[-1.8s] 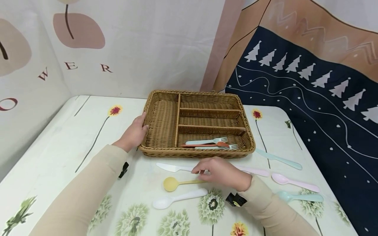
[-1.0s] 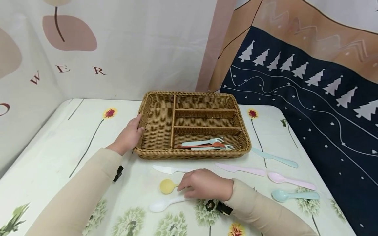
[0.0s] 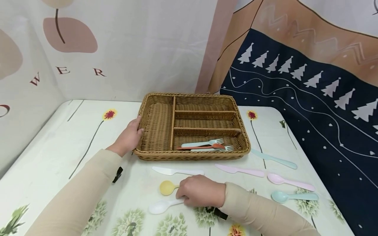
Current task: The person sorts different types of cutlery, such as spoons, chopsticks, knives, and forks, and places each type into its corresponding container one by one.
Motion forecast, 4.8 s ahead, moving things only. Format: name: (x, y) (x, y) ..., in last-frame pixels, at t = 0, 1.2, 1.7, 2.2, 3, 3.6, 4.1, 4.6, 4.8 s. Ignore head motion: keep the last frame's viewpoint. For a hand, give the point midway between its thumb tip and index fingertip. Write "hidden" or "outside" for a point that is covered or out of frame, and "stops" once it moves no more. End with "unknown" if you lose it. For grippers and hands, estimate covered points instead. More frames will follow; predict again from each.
white plastic spoon: (174, 202) (180, 173) (194, 146) (202, 127) (202, 110) (203, 105) stops
right hand: (183, 199) (184, 173) (196, 146) (202, 129) (202, 113) (202, 107) stops

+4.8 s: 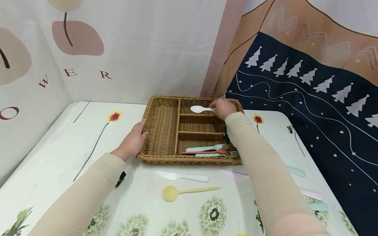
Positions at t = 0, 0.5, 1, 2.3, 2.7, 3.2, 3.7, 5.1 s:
right hand: (206, 109) (206, 110) (207, 111) (201, 112) (199, 120) (200, 134) (197, 152) (195, 195)

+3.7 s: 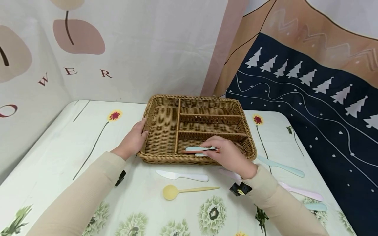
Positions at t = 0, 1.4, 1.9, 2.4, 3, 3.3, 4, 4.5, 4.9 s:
yellow long-handled spoon: (190, 190) (190, 190) (190, 190) (190, 191) (190, 191) (190, 186) (195, 159) (200, 143) (202, 131)
right hand: (197, 151) (195, 194) (196, 194) (197, 192) (202, 192) (200, 187) (205, 164) (209, 147) (210, 135)

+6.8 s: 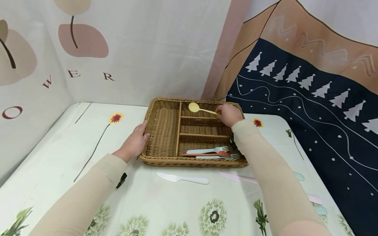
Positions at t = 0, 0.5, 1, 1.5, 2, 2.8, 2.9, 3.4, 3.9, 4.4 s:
yellow long-handled spoon: (209, 111) (205, 112) (204, 114) (201, 117) (196, 116) stops
right hand: (212, 114) (209, 114) (209, 113) (210, 113) (209, 113) (220, 114) (222, 115) (234, 125) (245, 137) (256, 148)

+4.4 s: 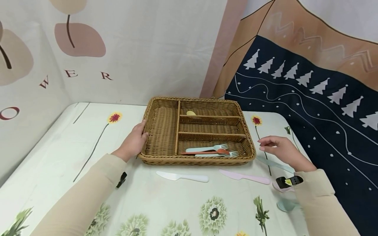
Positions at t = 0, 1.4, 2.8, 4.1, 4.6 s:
pink plastic spoon: (288, 189) (288, 189) (298, 190) (292, 167) (281, 154)
right hand: (255, 146) (290, 181) (296, 192) (290, 170) (279, 157)

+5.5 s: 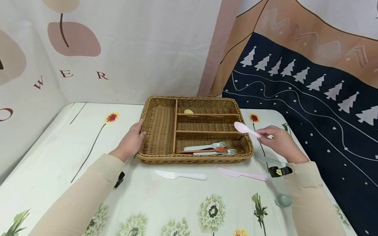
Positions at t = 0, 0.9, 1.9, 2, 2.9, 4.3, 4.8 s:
pink plastic spoon: (253, 132) (232, 122) (215, 111) (214, 110) (208, 108) (202, 112) (201, 112)
right hand: (253, 136) (233, 125) (216, 111) (214, 111) (207, 109) (202, 110) (202, 110)

